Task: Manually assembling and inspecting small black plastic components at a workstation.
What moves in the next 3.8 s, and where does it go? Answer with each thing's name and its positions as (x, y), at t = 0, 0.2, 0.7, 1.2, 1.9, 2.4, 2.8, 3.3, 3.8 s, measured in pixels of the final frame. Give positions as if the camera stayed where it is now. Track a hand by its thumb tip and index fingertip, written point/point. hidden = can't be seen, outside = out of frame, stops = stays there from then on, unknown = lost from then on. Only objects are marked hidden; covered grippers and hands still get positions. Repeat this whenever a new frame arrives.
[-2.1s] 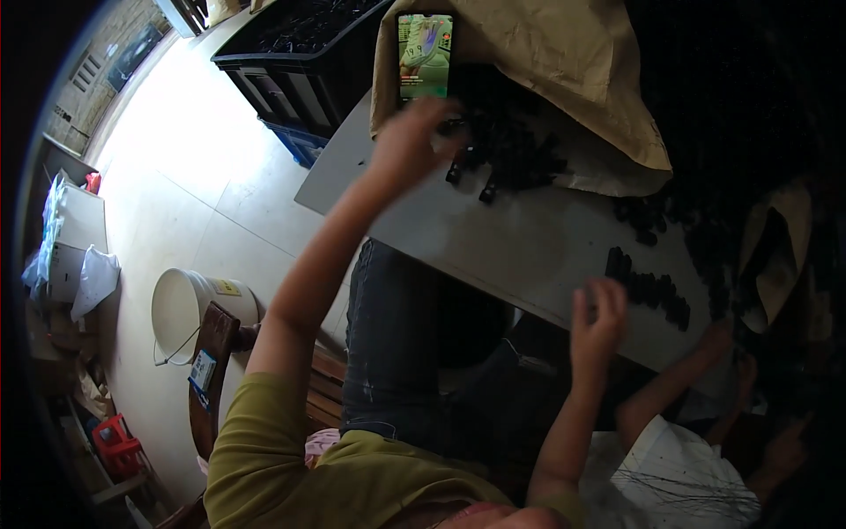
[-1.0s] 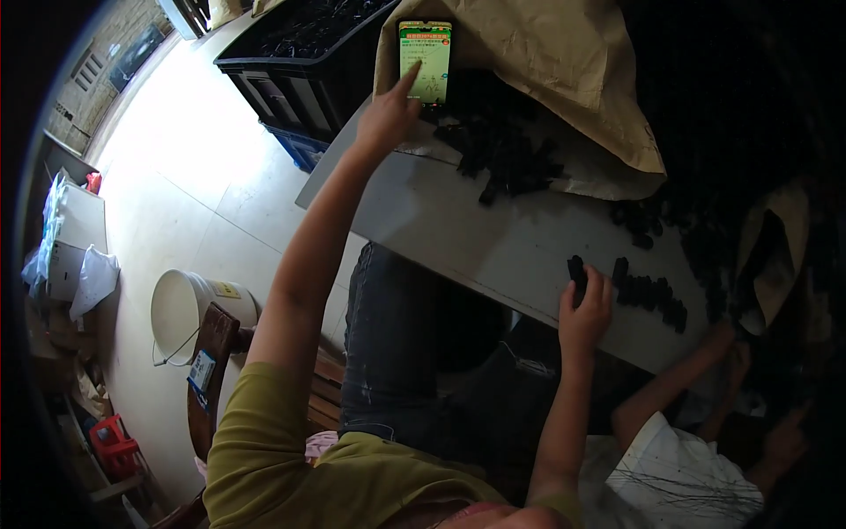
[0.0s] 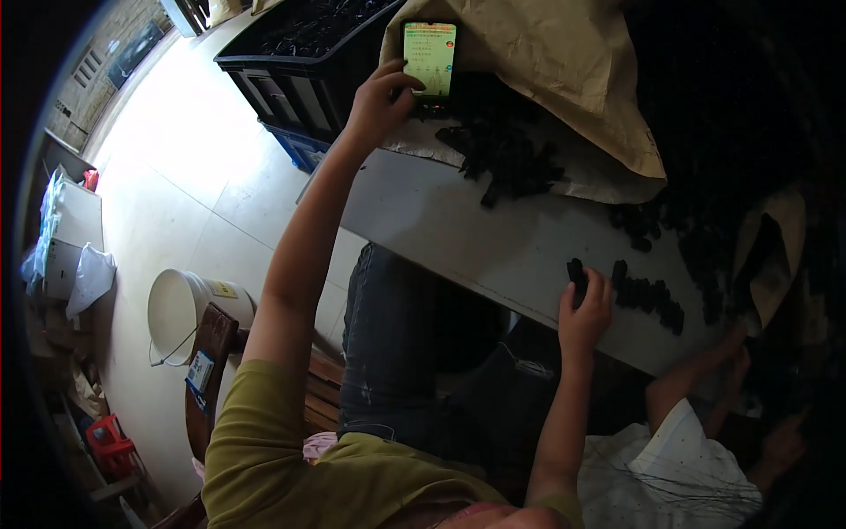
black plastic forked clip: (399, 93) (433, 158) (508, 259) (509, 280) hidden hidden hidden hidden hidden
black plastic housing: (576, 278) (578, 278) (545, 281) (528, 294) hidden hidden hidden hidden hidden
black plastic forked clip: hidden hidden hidden hidden (483, 176) (512, 247) (523, 269) (515, 291) hidden
black plastic housing: (619, 275) (619, 275) (619, 275) (619, 275) (620, 275) (571, 280) (546, 284) (537, 311) hidden
left hand: (410, 94)/(420, 89) (417, 148)/(431, 138) (492, 249)/(505, 237) (507, 290)/(516, 271) (484, 198)/(488, 176) (496, 241)/(499, 231) (520, 263)/(521, 253) (519, 306)/(530, 285) (481, 243)/(487, 232)
right hand: (572, 284)/(587, 269) (573, 284)/(587, 269) (544, 293)/(555, 272) (517, 306)/(531, 284) (605, 285)/(618, 277) (561, 287)/(572, 269) (539, 297)/(548, 272) (514, 320)/(528, 309) (515, 306)/(520, 298)

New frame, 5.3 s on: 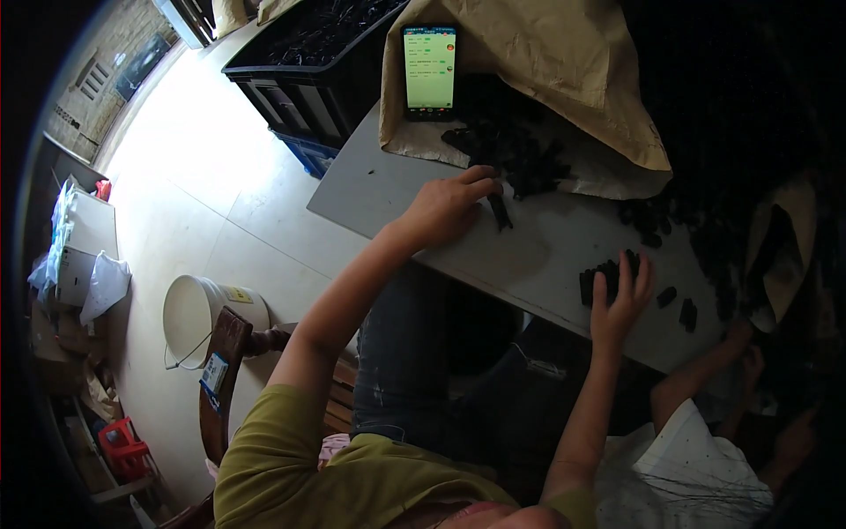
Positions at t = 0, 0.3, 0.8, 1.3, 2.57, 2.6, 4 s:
black plastic forked clip: (498, 209) (494, 207) (494, 207) (494, 207) (496, 215) (497, 217) (522, 281)
black plastic housing: (587, 288) (585, 289) (597, 289) (597, 289) (576, 290) (575, 291) (539, 298)
left hand: (472, 206)/(495, 189) (421, 124)/(440, 109) (439, 171)/(458, 152) (414, 133)/(427, 110) (485, 219)/(494, 207) (488, 222)/(497, 209) (520, 297)/(538, 276)
right hand: (598, 274)/(622, 254) (609, 276)/(622, 264) (436, 528)/(396, 522) outside/(312, 526) (571, 294)/(585, 283) (570, 294)/(584, 283) (542, 309)/(544, 284)

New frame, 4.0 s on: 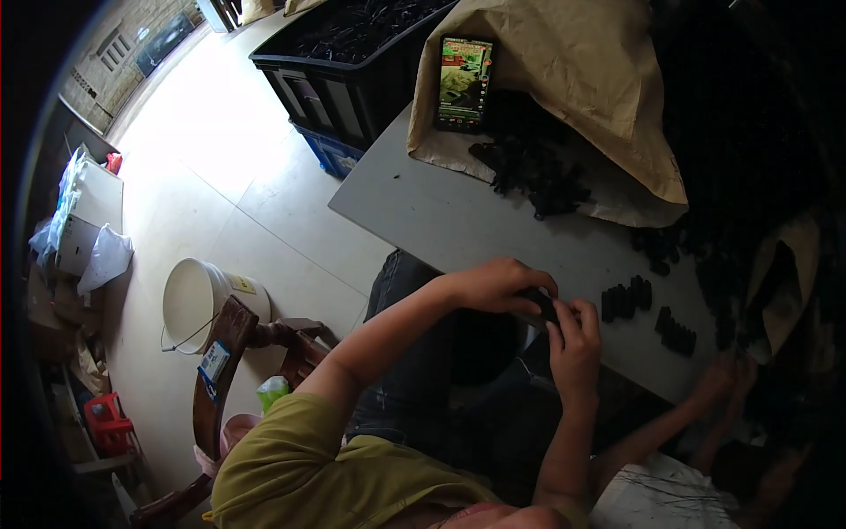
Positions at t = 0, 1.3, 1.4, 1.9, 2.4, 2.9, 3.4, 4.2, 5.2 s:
black plastic forked clip: (535, 298) (540, 301) (543, 300) (561, 351) (552, 352) (550, 349) (549, 359) (546, 369) (538, 356)
black plastic housing: (551, 315) (550, 315) (553, 316) (571, 369) (557, 373) (566, 371) (562, 379) (558, 387) (542, 373)
left hand: (532, 313)/(551, 293) (541, 305)/(560, 284) (542, 303)/(562, 282) (560, 354)/(572, 338) (545, 356)/(553, 342) (545, 337)/(559, 334) (540, 352)/(554, 339) (538, 374)/(552, 350) (528, 362)/(545, 343)
right hand: (551, 325)/(556, 302) (547, 321)/(554, 297) (545, 320)/(554, 296) (563, 372)/(573, 348) (552, 376)/(564, 355) (549, 372)/(566, 350) (549, 377)/(563, 355) (546, 387)/(557, 364) (535, 381)/(548, 361)

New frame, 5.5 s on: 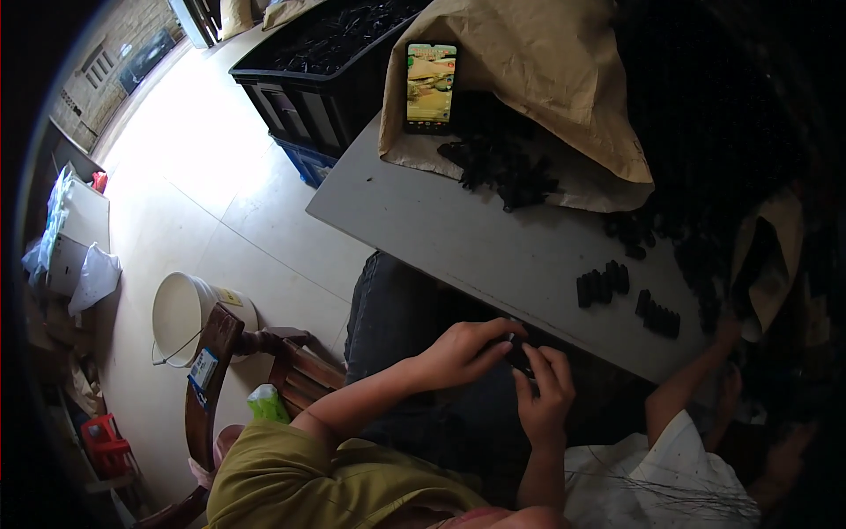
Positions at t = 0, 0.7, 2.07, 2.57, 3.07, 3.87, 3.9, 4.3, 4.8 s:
black plastic forked clip: hidden hidden (488, 159) (492, 173) (509, 232) (524, 281) (525, 282) (523, 294) (502, 334)
black plastic housing: (583, 291) (583, 291) (570, 289) (572, 289) (570, 292) (549, 304) (549, 304) (540, 313) (520, 346)
left hand: (507, 348)/(523, 332) (508, 351)/(523, 330) (481, 171)/(482, 160) (488, 193)/(478, 178) (518, 240)/(520, 228) (527, 294)/(535, 277) (525, 295)/(534, 278) (525, 308)/(535, 286) (503, 347)/(523, 322)
right hand: (518, 370)/(526, 348) (507, 370)/(517, 343) (567, 295)/(575, 288) (567, 295)/(577, 289) (569, 297)/(582, 282) (542, 309)/(550, 288) (543, 311)/(549, 289) (534, 323)/(544, 298) (506, 357)/(514, 352)

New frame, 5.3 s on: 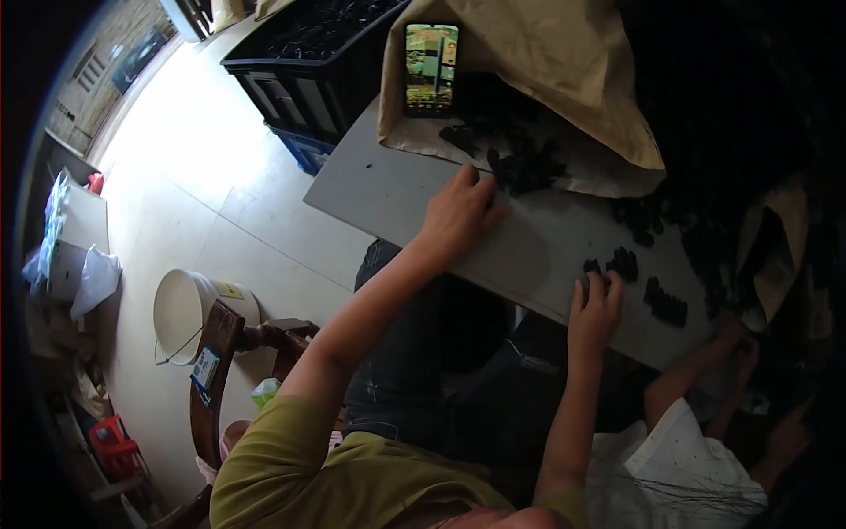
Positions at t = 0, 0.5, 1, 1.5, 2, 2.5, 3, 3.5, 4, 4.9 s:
black plastic forked clip: (486, 196) (520, 258) (533, 279) (527, 292) (537, 312) (526, 307) hidden hidden hidden hidden
black plastic housing: (592, 274) (581, 285) (557, 299) (542, 310) (552, 329) (540, 325) hidden hidden hidden hidden
black plastic forked clip: hidden hidden hidden hidden hidden hidden (477, 160) (485, 197) (532, 270) (522, 281)
black plastic housing: (612, 271) (612, 271) (612, 271) (612, 271) (612, 271) (612, 271) (613, 276) (591, 290) (550, 291) (538, 297)
left hand: (492, 206)/(487, 193) (518, 265)/(528, 244) (526, 290)/(540, 273) (528, 302)/(539, 281) (529, 316)/(549, 301) (526, 308)/(538, 297) (490, 168)/(484, 150) (498, 211)/(498, 188) (530, 265)/(537, 257) (526, 286)/(536, 277)
right hand: (582, 282)/(594, 273) (577, 290)/(588, 272) (549, 305)/(555, 282) (540, 318)/(544, 292) (533, 332)/(533, 324) (526, 328)/(524, 325) (606, 286)/(618, 279) (585, 296)/(597, 278) (542, 299)/(552, 277) (530, 302)/(536, 301)

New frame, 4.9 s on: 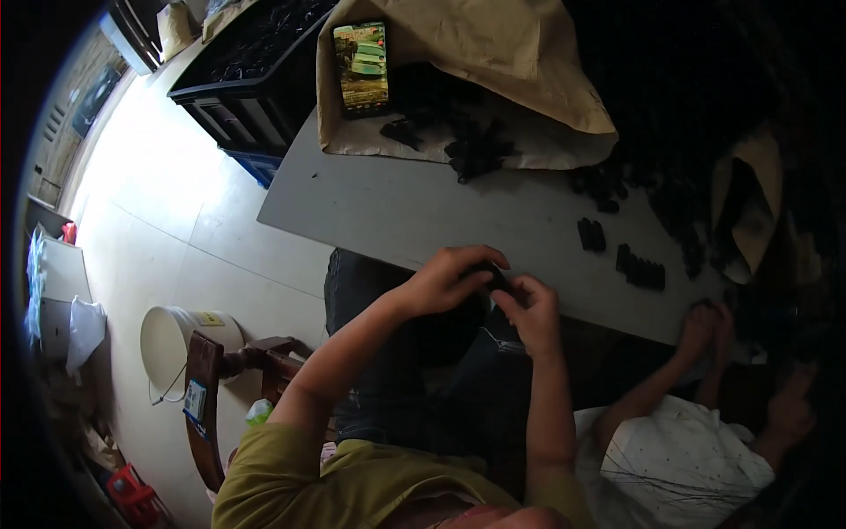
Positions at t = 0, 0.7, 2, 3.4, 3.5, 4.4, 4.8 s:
black plastic forked clip: (400, 134) (401, 139) (477, 268) hidden hidden hidden hidden
black plastic housing: (586, 234) (543, 246) (510, 283) hidden hidden hidden hidden
black plastic forked clip: hidden hidden hidden (466, 155) (469, 150) (502, 253) (504, 260)
black plastic housing: (598, 237) (598, 237) (598, 237) (563, 240) (558, 240) (517, 274) (515, 282)
left hand: (491, 276)/(500, 265) (400, 154)/(397, 135) (477, 278)/(494, 257) (475, 180)/(470, 161) (475, 172)/(469, 151) (507, 251)/(509, 245) (506, 256)/(511, 245)
right hand: (499, 291)/(506, 289) (549, 262)/(553, 236) (513, 290)/(515, 262) (557, 244)/(573, 227) (556, 244)/(571, 228) (518, 280)/(524, 257) (518, 286)/(521, 258)

